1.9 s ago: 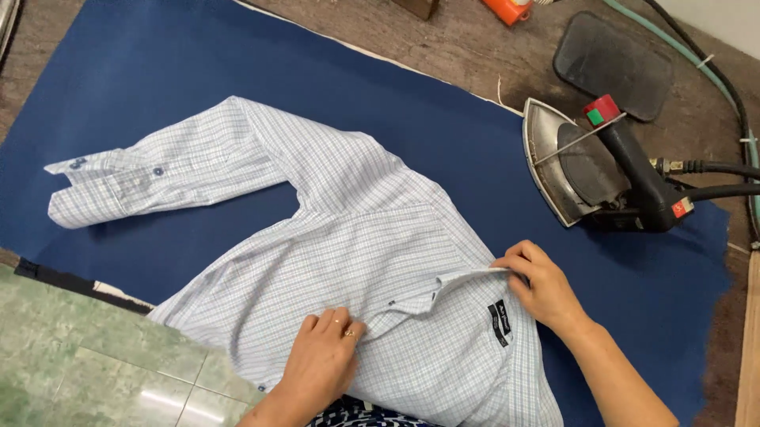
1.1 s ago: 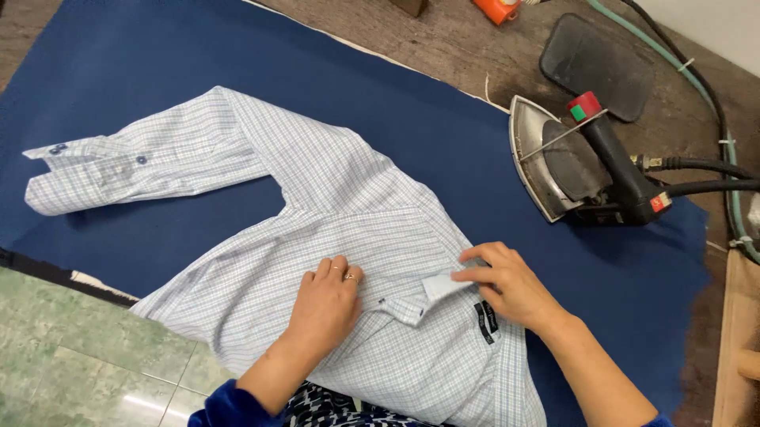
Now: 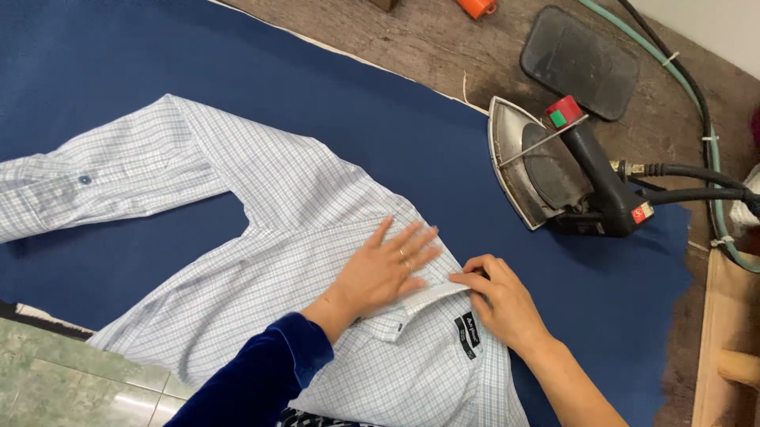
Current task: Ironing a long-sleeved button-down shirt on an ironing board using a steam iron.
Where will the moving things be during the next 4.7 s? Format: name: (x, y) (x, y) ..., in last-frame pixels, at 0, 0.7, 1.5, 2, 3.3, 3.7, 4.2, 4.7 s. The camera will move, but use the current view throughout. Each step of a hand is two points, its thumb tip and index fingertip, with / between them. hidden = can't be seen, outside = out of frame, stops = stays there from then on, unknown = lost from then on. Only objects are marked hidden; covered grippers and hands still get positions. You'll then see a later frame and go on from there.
light blue checked shirt: (315, 273) (320, 249) (320, 276) (313, 272) (319, 271) (317, 268) (309, 269) (309, 269)
left hand: (428, 284)/(442, 244) (406, 200)/(409, 194) (461, 301)/(442, 295) (395, 240)/(406, 216) (412, 272)/(422, 246) (416, 301)/(425, 243) (433, 286)/(438, 242) (431, 287)/(430, 256)
right hand: (477, 294)/(454, 283) (473, 285)/(456, 276) (414, 354)/(411, 333) (413, 306)/(421, 278) (455, 296)/(435, 287) (456, 300)/(443, 303) (535, 235)/(511, 221) (547, 134)/(558, 158)

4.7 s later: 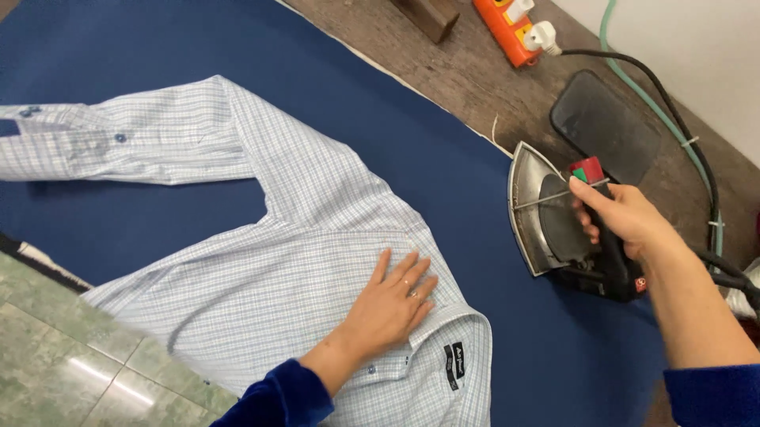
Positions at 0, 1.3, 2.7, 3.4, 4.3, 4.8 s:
light blue checked shirt: (315, 267) (315, 267) (293, 242) (314, 260) (278, 283) outside
steam iron with black handle: (576, 223) (448, 257) (303, 305) (595, 203) (607, 193) (607, 193)
left hand: (432, 307)/(436, 276) (289, 296)/(283, 250) (164, 311)/(193, 269) (189, 313)/(191, 280) outside/(368, 419) outside
right hand: (569, 183)/(575, 207) (428, 274)/(459, 267) (254, 356)/(308, 314) (604, 138)/(615, 178) (345, 378)/(333, 360) outside

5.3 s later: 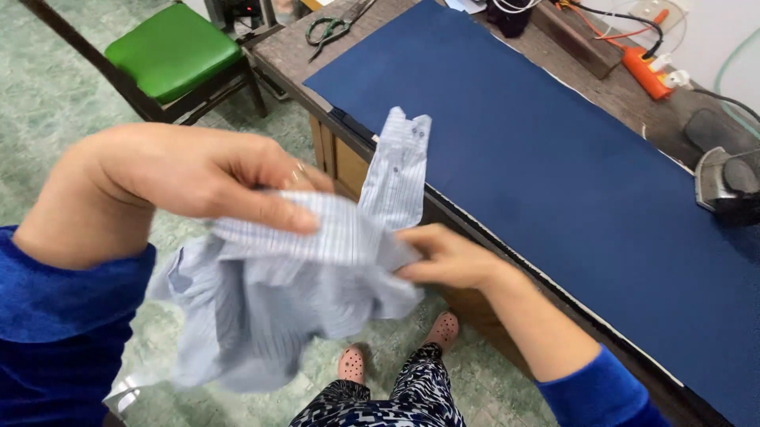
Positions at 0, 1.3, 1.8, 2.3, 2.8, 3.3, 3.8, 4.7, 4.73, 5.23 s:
light blue checked shirt: (303, 279) (472, 291) (540, 305) (580, 258) (556, 272) (574, 257) (558, 251) stops
steam iron with black handle: (730, 184) (730, 184) (730, 184) (730, 184) (730, 184) (730, 184) (730, 184) (730, 184) (730, 184) (749, 185)
left hand: (313, 235)/(274, 262) (380, 208)/(373, 190) (500, 147)/(469, 155) (577, 142)/(568, 131) (536, 157)/(535, 135) (592, 216)/(610, 196) (575, 257)/(614, 267) (609, 260)/(630, 214) (615, 267)/(637, 223) (625, 284)/(641, 261)
right hand: (399, 275)/(375, 258) (618, 348)/(600, 331) outside/(755, 408) outside (722, 290)/(735, 283) (665, 229)/(674, 220) (661, 265)/(677, 251) outside outside outside

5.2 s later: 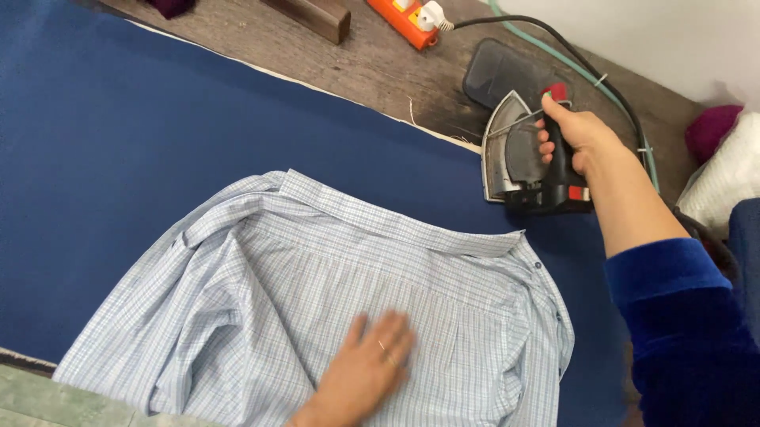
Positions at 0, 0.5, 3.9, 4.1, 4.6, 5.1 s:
light blue checked shirt: (338, 314) (338, 314) (338, 314) (338, 314) (325, 282) (290, 252)
steam iron with black handle: (531, 154) (487, 219) (520, 131) stops
left hand: (404, 369)/(415, 333) (299, 261)/(303, 221) (112, 163)/(96, 141) (220, 175)/(211, 153) (128, 153)/(123, 135) (98, 90)/(73, 72)
right hand: (541, 93)/(540, 122) (489, 183)/(516, 216) (591, 163)/(599, 159) (511, 265)/(543, 243) (613, 208)/(627, 204) (464, 127)/(480, 112)

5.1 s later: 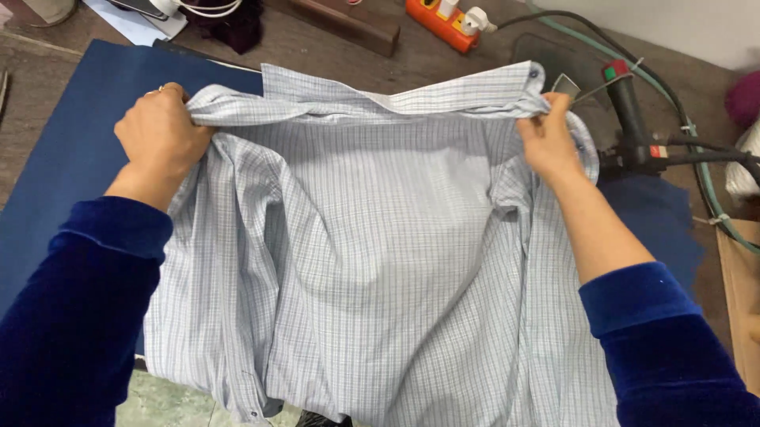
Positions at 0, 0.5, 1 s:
light blue checked shirt: (380, 249) (380, 254) (390, 262)
left hand: (207, 124)/(185, 110) (267, 278)/(281, 266) (270, 291)/(254, 289)
right hand: (526, 118)/(541, 103) (495, 268)/(501, 237) (543, 283)/(542, 266)

